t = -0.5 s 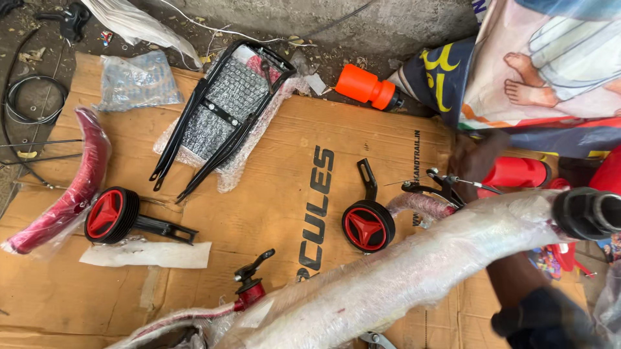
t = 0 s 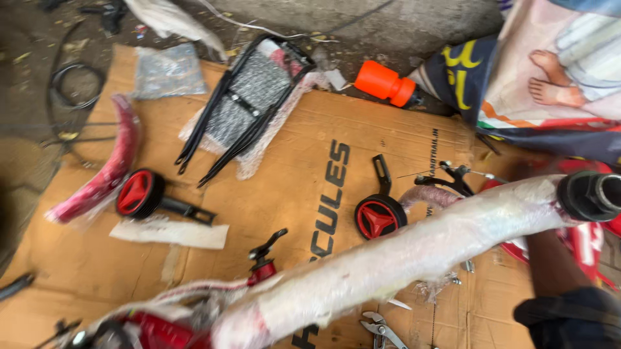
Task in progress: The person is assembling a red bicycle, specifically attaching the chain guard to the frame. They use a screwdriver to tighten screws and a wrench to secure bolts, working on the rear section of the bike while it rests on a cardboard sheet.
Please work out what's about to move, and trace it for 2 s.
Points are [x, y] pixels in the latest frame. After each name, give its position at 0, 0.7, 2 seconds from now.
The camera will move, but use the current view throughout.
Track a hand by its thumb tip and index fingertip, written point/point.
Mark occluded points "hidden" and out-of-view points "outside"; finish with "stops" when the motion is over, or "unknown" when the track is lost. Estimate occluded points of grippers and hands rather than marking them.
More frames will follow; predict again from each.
red bicycle frame wrapped in plastic: [262, 315] [212, 259] outside
red water bottle: [491, 228] [413, 318] outside
left hand: [138, 345]/[85, 308] outside outside
right hand: [466, 153]/[480, 136] [417, 329]/[431, 314] outside

